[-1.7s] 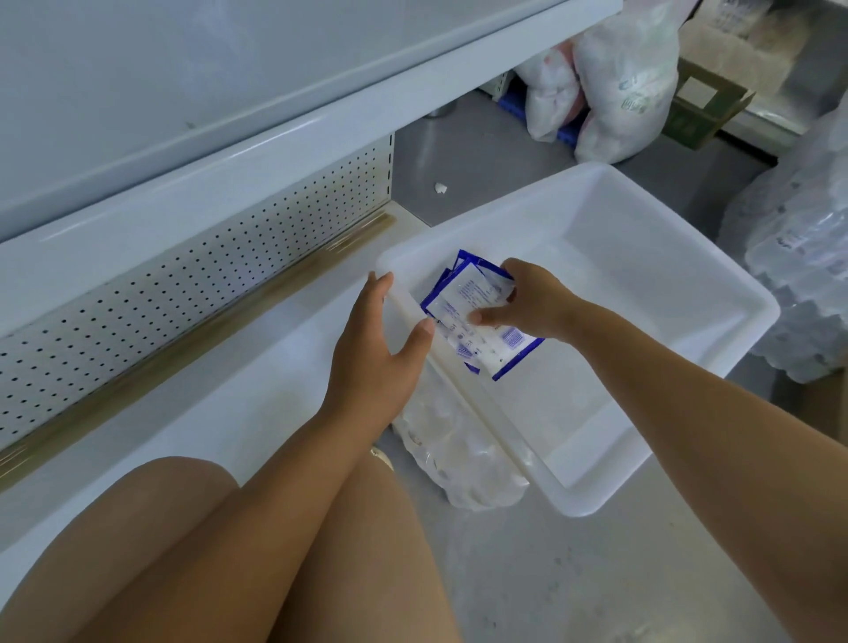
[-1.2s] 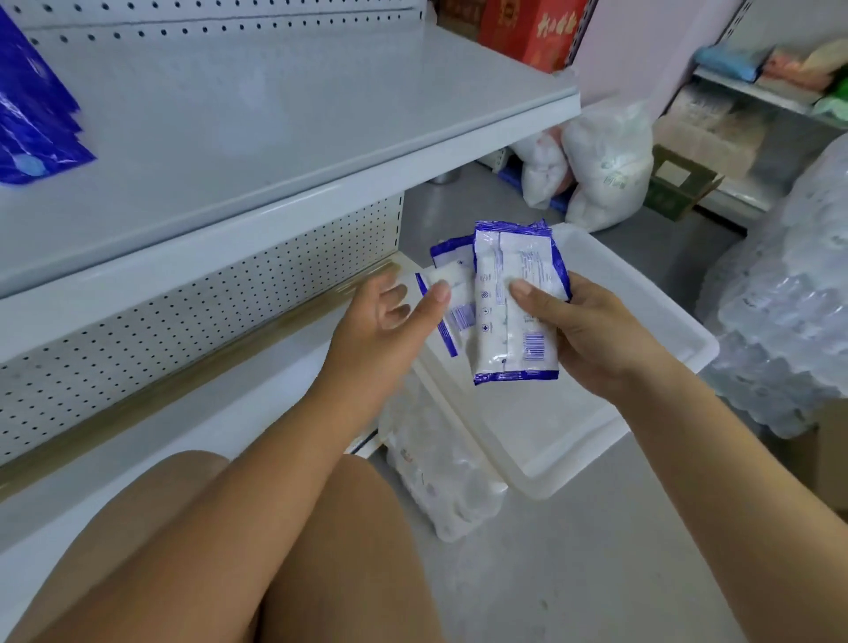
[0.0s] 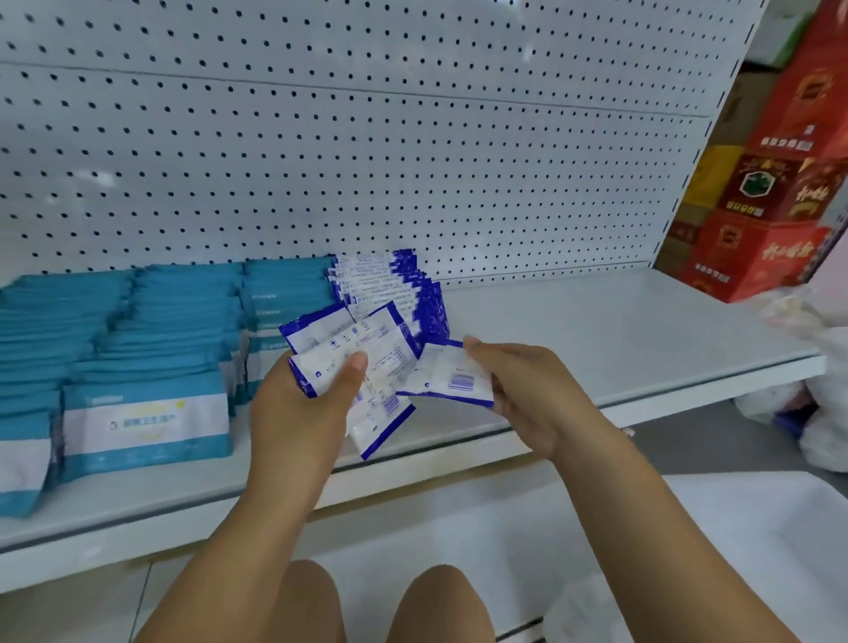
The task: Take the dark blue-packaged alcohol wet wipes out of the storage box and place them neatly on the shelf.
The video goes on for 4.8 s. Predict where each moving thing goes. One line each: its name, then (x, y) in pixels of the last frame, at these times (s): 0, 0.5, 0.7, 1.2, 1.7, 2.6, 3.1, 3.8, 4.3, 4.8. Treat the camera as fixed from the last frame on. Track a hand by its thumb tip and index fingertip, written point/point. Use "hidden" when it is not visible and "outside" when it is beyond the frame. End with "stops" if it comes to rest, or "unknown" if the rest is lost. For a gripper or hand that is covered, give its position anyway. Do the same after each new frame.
dark blue alcohol wipe pack: (450, 373) (388, 341) (382, 344) (424, 362) (408, 366) (396, 395) (387, 416) stops
dark blue alcohol wipe pack: (351, 350) (288, 349) (277, 355) (248, 354) (256, 348) (440, 375) (356, 412) (417, 420) (451, 387) (430, 391)
dark blue alcohol wipe pack: (360, 391) (316, 381) (306, 387) (260, 392) (265, 388) (328, 431) (351, 462) (337, 462) (322, 425) (322, 421)
left hand: (358, 352)/(344, 338) (306, 340)/(297, 332) (301, 346)/(289, 339) (245, 353)/(230, 353) (251, 347)/(233, 344) (316, 387)/(310, 380) (334, 406)/(342, 389) (364, 417)/(346, 395) (349, 383)/(320, 365) (329, 392)/(311, 373)
right hand: (463, 343)/(460, 355) (426, 341)/(429, 355) (420, 340)/(424, 359) (441, 333)/(448, 335) (401, 366)/(449, 310) (440, 359)/(456, 380) (383, 441)/(374, 423) (429, 436)/(455, 432) (446, 399)/(459, 402) (412, 397)/(479, 353)

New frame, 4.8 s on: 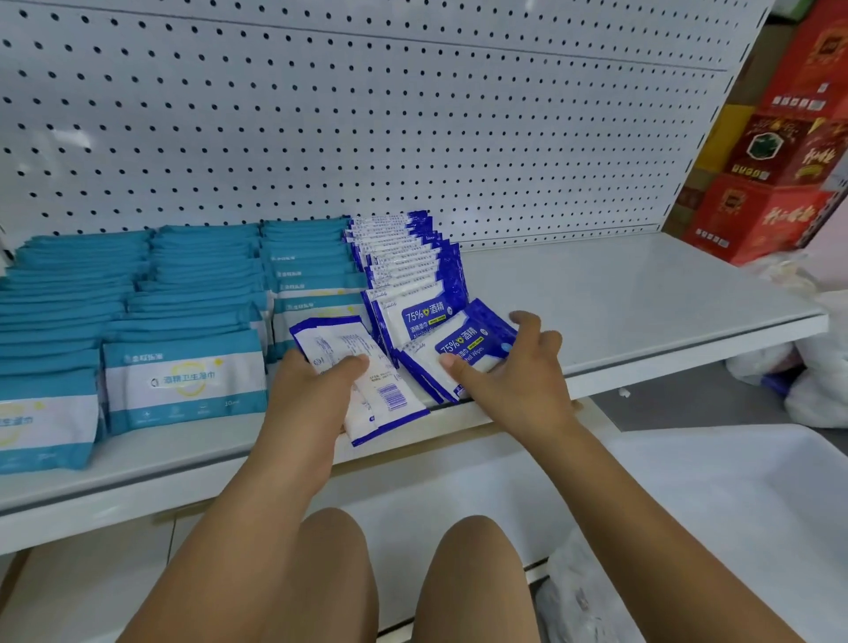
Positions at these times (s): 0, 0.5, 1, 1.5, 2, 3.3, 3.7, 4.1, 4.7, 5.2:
dark blue alcohol wipe pack: (359, 379) (382, 367) (440, 342) (462, 368) (468, 395) (449, 341) (444, 327) (436, 316) stops
left hand: (366, 351)/(345, 333) (372, 347)/(373, 326) (392, 325)/(394, 324) (406, 358)/(406, 360) (448, 386)/(438, 396) (436, 351)/(391, 321) (423, 339)/(381, 290) (418, 329)/(394, 284) (425, 331)/(394, 259) (415, 254)/(356, 217)
right hand: (446, 356)/(506, 314) (482, 341)/(485, 354) (485, 350)/(469, 337) (504, 357)/(499, 336) (496, 410)/(487, 377) (467, 344)/(475, 322) (451, 341)/(475, 296) (443, 329)/(463, 278) (449, 333)/(445, 276) (447, 331)/(447, 265)

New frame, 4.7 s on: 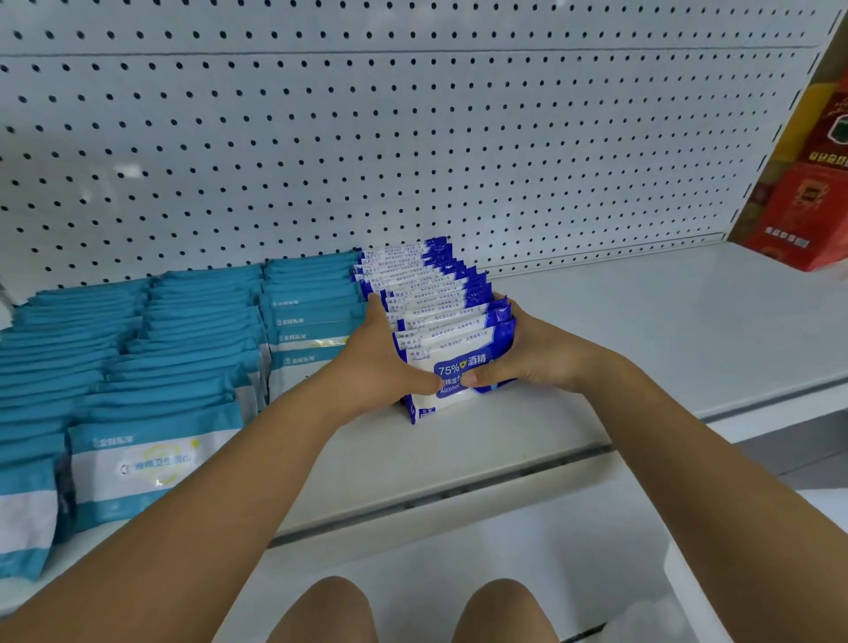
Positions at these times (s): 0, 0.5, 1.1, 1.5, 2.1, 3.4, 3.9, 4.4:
row of dark blue alcohol wipe packs: (431, 302) (434, 303) (441, 304) (438, 301) (441, 305) (439, 313) stops
left hand: (439, 387)/(405, 299) (425, 297)/(361, 254) (379, 260)/(378, 264) (392, 266)/(391, 258) (421, 290)/(401, 283) (397, 247)/(371, 250) (385, 222)/(395, 250) (383, 189)/(389, 228)
right hand: (469, 388)/(465, 316) (466, 385)/(467, 303) (466, 381)/(474, 296) (465, 385)/(478, 290) (513, 253)/(460, 290) (499, 228)/(484, 256) (479, 212)/(456, 256) (465, 215)/(436, 258)

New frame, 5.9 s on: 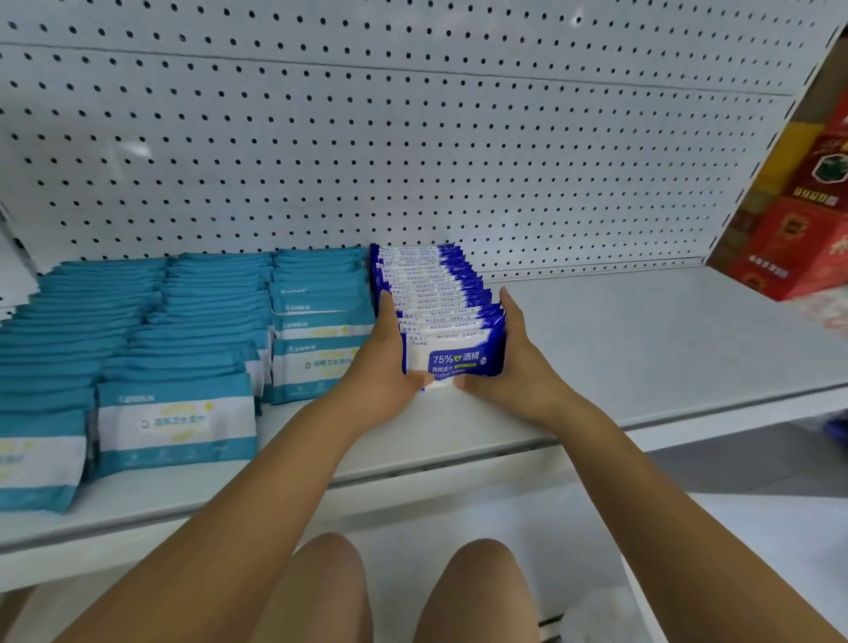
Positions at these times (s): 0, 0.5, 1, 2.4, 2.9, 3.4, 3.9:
dark blue alcohol wipe pack: (453, 357) (441, 380) (440, 372) (436, 366) stops
row of dark blue alcohol wipe packs: (433, 302) (424, 311) stops
short row of teal wipe packs: (321, 322) (321, 322) (321, 322) (332, 297) (321, 296) stops
long row of teal wipe packs: (196, 355) (196, 355) (196, 355) (196, 355) (196, 355) (188, 357) (184, 336)
left hand: (433, 375)/(398, 282) (345, 390)/(329, 317) (334, 395)/(323, 324) (309, 346)/(315, 251) (300, 323)/(297, 257) (159, 461)/(169, 308) (192, 397)/(183, 297)
right hand: (460, 380)/(500, 291) (421, 390)/(464, 287) (430, 387)/(445, 278) (347, 341)/(330, 248) (323, 340)/(325, 243) (201, 458)/(201, 320) (212, 397)/(210, 306)

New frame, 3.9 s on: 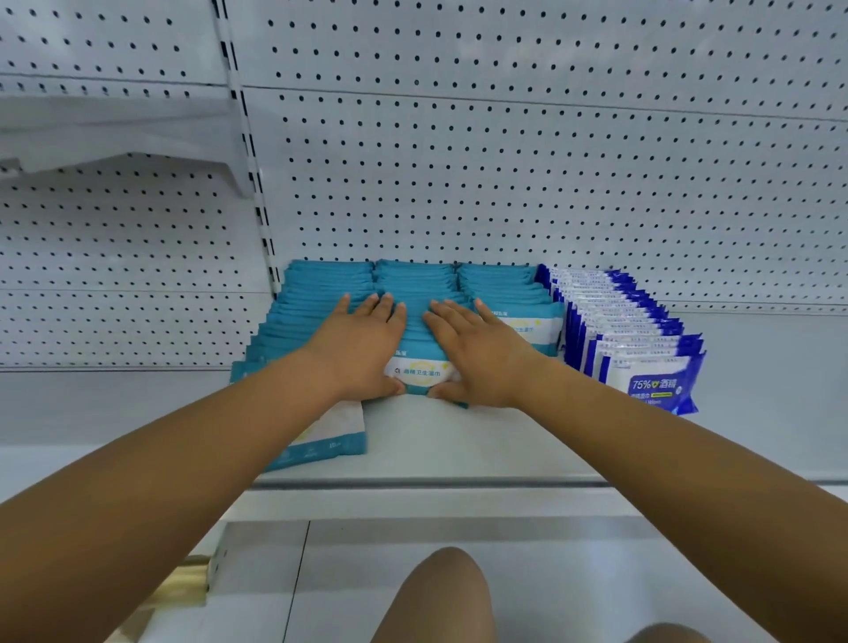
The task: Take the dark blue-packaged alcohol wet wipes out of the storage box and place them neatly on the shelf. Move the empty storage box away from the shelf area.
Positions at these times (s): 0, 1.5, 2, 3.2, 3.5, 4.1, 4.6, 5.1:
long row of teal wipe packs: (417, 331) (372, 341) (372, 341) hidden hidden hidden hidden hidden
long row of teal wipe packs: (305, 351) (324, 335) (323, 342) hidden hidden hidden hidden hidden
left hand: (408, 385)/(404, 298) (300, 396)/(283, 307) (334, 407)/(328, 306) outside outside outside outside unknown
right hand: (426, 387)/(426, 308) (329, 392)/(325, 308) (371, 417)/(374, 298) outside outside outside unknown

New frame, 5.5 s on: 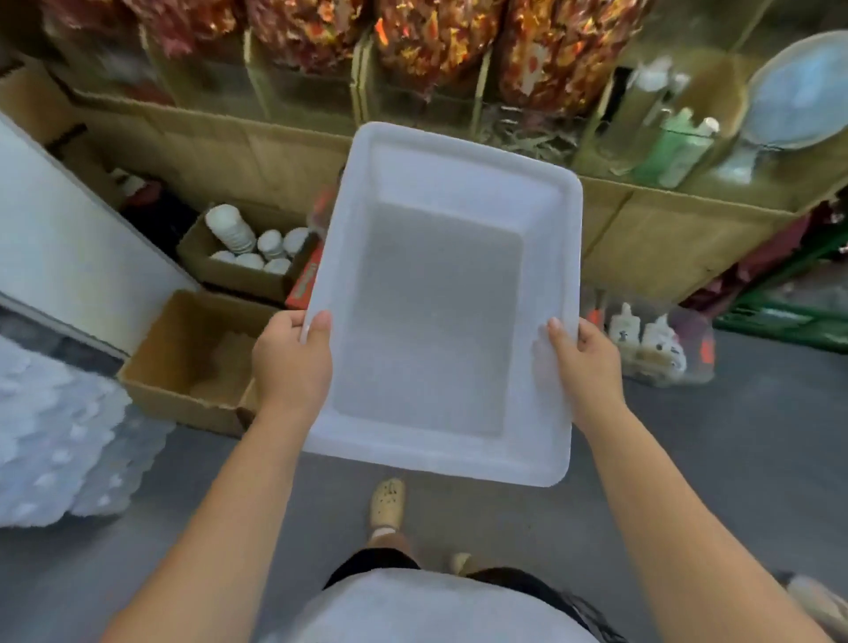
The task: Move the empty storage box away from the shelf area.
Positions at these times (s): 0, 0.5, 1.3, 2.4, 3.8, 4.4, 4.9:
white plastic storage box: (444, 305) (718, 357) outside outside hidden hidden hidden
left hand: (320, 308)/(319, 321) (629, 264)/(615, 273) outside outside unknown
right hand: (555, 319)/(546, 322) (819, 464)/(795, 473) outside outside unknown

